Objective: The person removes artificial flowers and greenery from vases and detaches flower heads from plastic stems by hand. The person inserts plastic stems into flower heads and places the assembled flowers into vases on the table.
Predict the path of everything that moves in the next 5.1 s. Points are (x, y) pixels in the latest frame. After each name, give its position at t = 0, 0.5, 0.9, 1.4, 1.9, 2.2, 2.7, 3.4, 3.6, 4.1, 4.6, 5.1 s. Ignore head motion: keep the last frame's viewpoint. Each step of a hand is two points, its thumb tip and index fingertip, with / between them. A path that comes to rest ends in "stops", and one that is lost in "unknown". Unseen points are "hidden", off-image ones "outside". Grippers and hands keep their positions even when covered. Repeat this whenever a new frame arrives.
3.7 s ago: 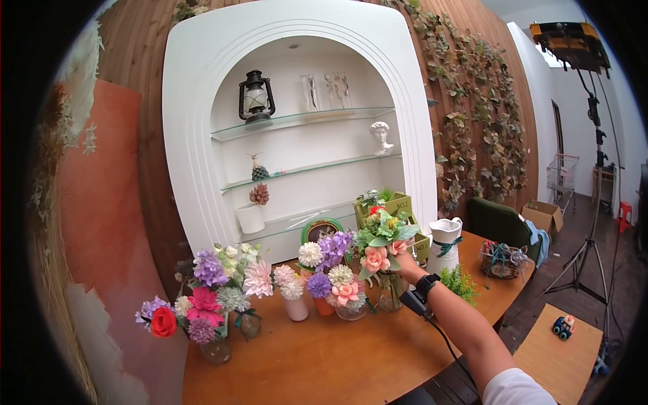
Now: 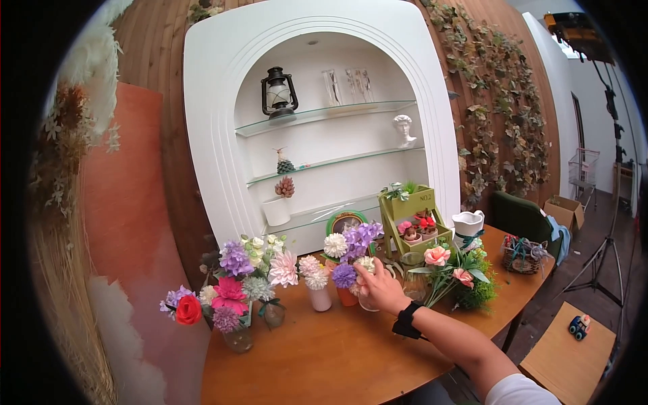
cream pompom flower: (366, 264) (357, 276) (348, 288) (334, 306) (342, 316) (356, 300) (350, 326) (361, 314) (370, 314) (389, 312) (407, 310) (407, 310)
pale blue pompom flower: hidden hidden hidden (348, 335) (350, 343) (350, 349) (321, 326) (364, 297) (373, 297) (386, 300) (397, 302) (397, 302)
small peach rose head: (359, 287) (357, 298) (354, 307) (351, 319) (356, 319) (371, 305) (365, 322) (380, 301) (384, 301) hidden hidden hidden
dusty blush pompom flower: hidden hidden (358, 321) (358, 321) (358, 321) (358, 321) (358, 321) (358, 321) (358, 321) (358, 321) (356, 333) (353, 335)
rose pink pompom flower: hidden hidden hidden hidden hidden hidden (368, 331) (378, 313) hidden hidden hidden hidden
bundle of white plastic stems: hidden hidden hidden hidden hidden (340, 335) (312, 322) (319, 325) (313, 322) (324, 326) (330, 331) hidden

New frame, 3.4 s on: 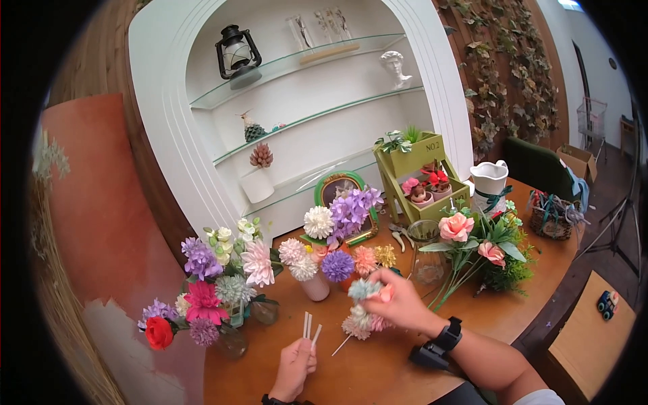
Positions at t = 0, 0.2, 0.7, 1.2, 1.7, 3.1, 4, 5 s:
cream pompom flower: (359, 317) (371, 315) (397, 309) (421, 303) stops
pale blue pompom flower: (362, 291) (375, 289) (392, 290) (407, 290) stops
small peach rose head: (384, 294) (390, 291) hidden hidden hidden (398, 340) stops
dusty blush pompom flower: (352, 327) (352, 327) (352, 327) (355, 339) (350, 343) (387, 310) stops
rose pink pompom flower: (380, 321) hidden hidden hidden hidden hidden (427, 336) (427, 336)
peach pompom flower: (364, 259) (364, 259) (364, 259) (364, 259) (364, 259) (364, 259) (364, 257) (328, 330)
mustard pompom flower: (385, 256) (385, 256) (385, 256) (385, 256) (385, 256) (385, 256) hidden (352, 319)
bundle of white plastic stems: (309, 330) (301, 327) (317, 329) (325, 333) hidden (328, 343) (327, 347) (328, 351)
left hand: (307, 340)/(313, 354) (298, 335)/(305, 350) (316, 341)/(318, 353) (320, 342)/(328, 349) (333, 350)/(336, 363) (319, 347)/(319, 342) (327, 354)/(319, 339) (328, 352)/(334, 336)
right hand: (361, 304)/(368, 289) (381, 296)/(386, 277) (379, 317)/(381, 292) (369, 341)/(359, 331) (365, 351)/(353, 336) (396, 308)/(387, 295) (363, 274)/(371, 248) (343, 324)/(348, 316)

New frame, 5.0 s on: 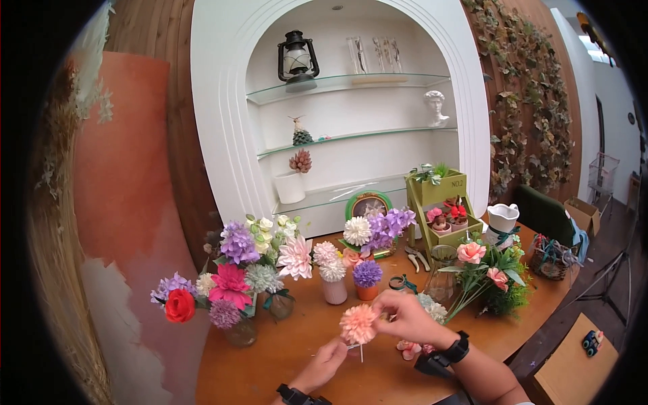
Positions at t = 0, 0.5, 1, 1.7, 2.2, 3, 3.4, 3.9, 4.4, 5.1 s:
peach pompom flower: (358, 324) (346, 328) (370, 326) (420, 299) (418, 303) hidden hidden hidden hidden hidden
mustard pompom flower: (382, 316) (371, 333) (377, 348) hidden hidden hidden (430, 321) stops
purple pompom flower: (368, 273) (368, 273) (368, 273) (368, 273) (368, 273) (368, 273) (368, 273) (368, 273) (346, 249) (353, 251)
bundle of white plastic stems: (350, 346) (333, 345) (344, 345) stops
left hand: (350, 347)/(355, 334) (351, 348)/(358, 359) (360, 352)/(358, 365) (341, 351)/(337, 343) (335, 352)/(332, 346) (338, 338)/(332, 340) (339, 339)/(331, 346) (342, 341)/(333, 349) stops
right hand: (374, 320)/(379, 313) (363, 339)/(364, 307) (374, 326)/(372, 316) (421, 312)/(429, 293) (416, 311)/(420, 290) (402, 308)/(406, 289) (384, 299)/(397, 270) (354, 282)/(373, 243) (344, 261)/(359, 235) (354, 247)/(362, 246)

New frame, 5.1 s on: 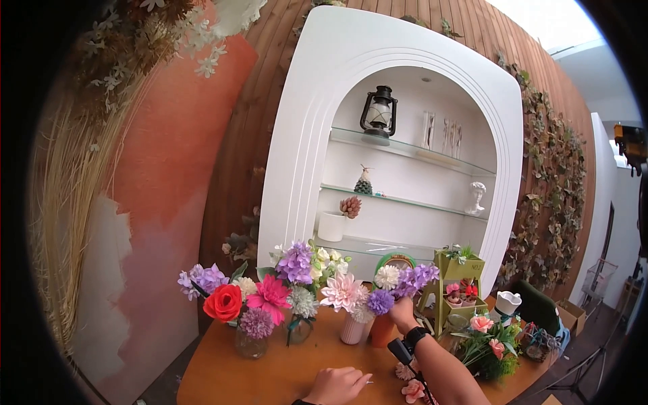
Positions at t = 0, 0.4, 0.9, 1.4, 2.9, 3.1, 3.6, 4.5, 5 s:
purple pompom flower: (381, 301) (432, 261) (430, 346) (416, 360) (487, 382) stops
white pompom flower: (388, 277) (442, 233) (414, 316) (413, 329) (435, 324) (428, 326) (440, 326) (407, 353) (407, 353)
purple hydrangea sprig: (415, 278) (465, 244) (395, 330) (392, 342) (426, 333) (417, 334) (423, 332) (411, 311) (409, 308)
pink rose head: hidden (421, 252) (404, 347) (394, 360) (403, 352) (397, 355) (402, 357) hidden hidden
left hand: (368, 376)/(357, 383) (369, 374)/(359, 381) (378, 376)/(385, 374) (380, 382)/(383, 389) (371, 378)/(373, 372) (384, 400)/(387, 395) (383, 395)/(384, 395) (371, 374)/(370, 376) unknown
right hand: (382, 298)/(388, 299) (418, 259)/(419, 252) (399, 354)/(385, 344) (391, 366)/(374, 359) (399, 356)/(395, 347) (393, 359)/(389, 350) (401, 356)/(398, 351) outside unknown

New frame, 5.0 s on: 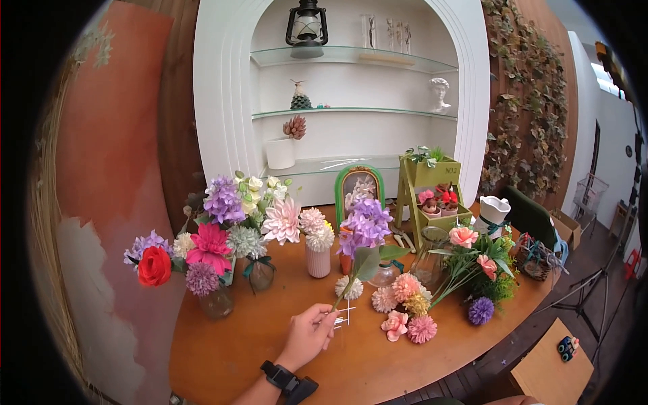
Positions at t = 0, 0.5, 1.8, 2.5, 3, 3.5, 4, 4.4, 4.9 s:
purple pompom flower: (481, 310) (481, 310) (461, 283) (445, 284) (433, 285) stops
white pompom flower: (348, 288) (348, 288) (348, 288) (348, 288) (348, 288) (348, 288) (346, 290) (349, 278) (373, 270)
purple hydrangea sprig: (360, 228) (357, 223) (367, 234) (413, 268) (495, 200) (493, 221) stops

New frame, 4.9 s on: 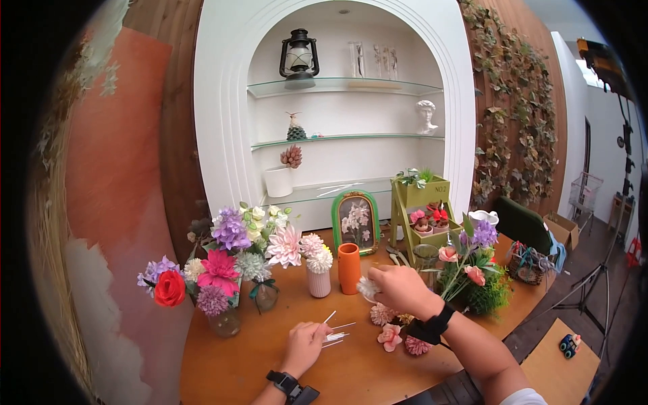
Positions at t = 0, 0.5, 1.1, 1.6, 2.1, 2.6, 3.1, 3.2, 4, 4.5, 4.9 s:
white pompom flower: (368, 287) (404, 271) (412, 280) (419, 286) stops
light pink pompom flower: (311, 245) (311, 245) (311, 245) (319, 237) (328, 229) (336, 221) (358, 302) (357, 307) (360, 310) (391, 286) (355, 337)
ivory pompom flower: (319, 260) (319, 260) (319, 260) hidden hidden hidden (361, 323) (360, 328) (363, 330) (366, 340) (369, 348)
bright yellow pompom flower: (326, 249) hidden hidden hidden hidden (326, 236) (338, 311) (338, 315) (339, 323) (335, 320) (343, 324)
left hand: (325, 327)/(329, 335) (330, 346)/(327, 325) (328, 346)/(325, 340) (333, 340)/(326, 330) (332, 339)/(329, 331) (332, 337)/(329, 329) (320, 320)/(334, 324) (327, 324)/(341, 333) (337, 336)/(338, 347) (330, 333)/(334, 342) (336, 338)/(333, 342)
right hand: (376, 292)/(375, 280) (413, 278)/(413, 267) (398, 278)/(400, 268) (302, 276)/(308, 228) (309, 262)/(318, 246) (332, 234)/(342, 220) (352, 316)/(351, 295) (351, 322)/(350, 300) (350, 316)/(354, 311) (381, 288)/(381, 283) (362, 342)/(340, 317)

